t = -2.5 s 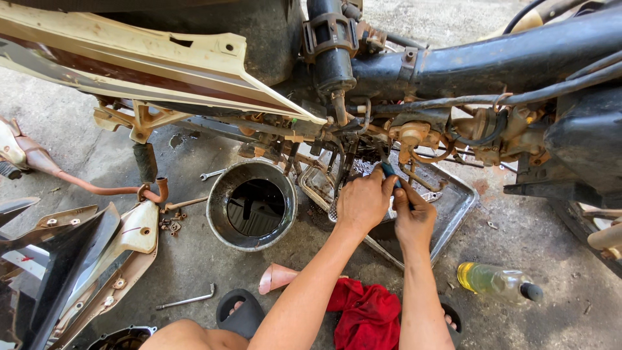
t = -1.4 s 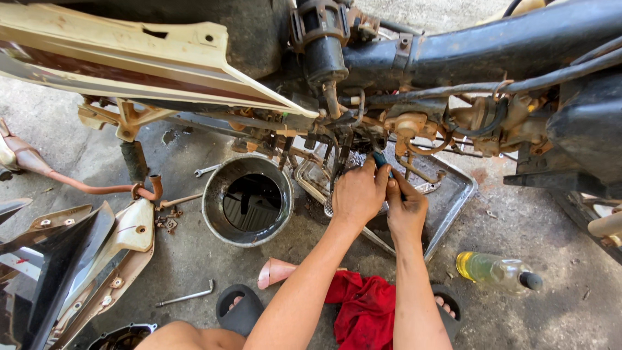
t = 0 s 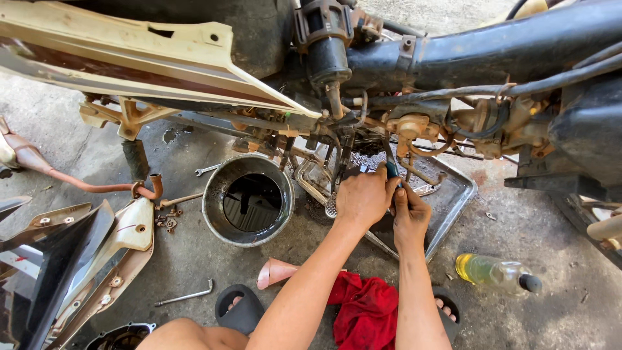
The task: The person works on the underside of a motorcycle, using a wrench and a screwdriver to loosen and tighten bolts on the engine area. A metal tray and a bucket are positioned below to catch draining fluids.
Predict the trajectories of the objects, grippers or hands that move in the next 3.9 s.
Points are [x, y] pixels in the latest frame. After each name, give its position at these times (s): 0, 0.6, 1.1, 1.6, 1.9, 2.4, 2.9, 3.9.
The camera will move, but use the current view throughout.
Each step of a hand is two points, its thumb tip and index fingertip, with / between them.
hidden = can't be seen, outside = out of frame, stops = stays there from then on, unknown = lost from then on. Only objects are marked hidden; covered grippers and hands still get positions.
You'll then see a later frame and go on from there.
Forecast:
blue-handled scraper tool: [392, 167] [390, 167] [390, 165] [391, 168] [390, 168] [389, 164] [385, 159] [385, 262]
left hand: [394, 181]/[382, 166] [395, 181]/[380, 165] [395, 181]/[379, 161] [393, 186]/[380, 166] [392, 185]/[377, 164] [395, 180]/[379, 160] [393, 173]/[375, 157] [387, 212]/[377, 219]
right hand: [400, 190]/[397, 179] [399, 191]/[397, 180] [399, 185]/[396, 176] [401, 188]/[398, 178] [397, 184]/[394, 174] [401, 184]/[399, 175] [397, 174]/[396, 163] [387, 276]/[390, 263]

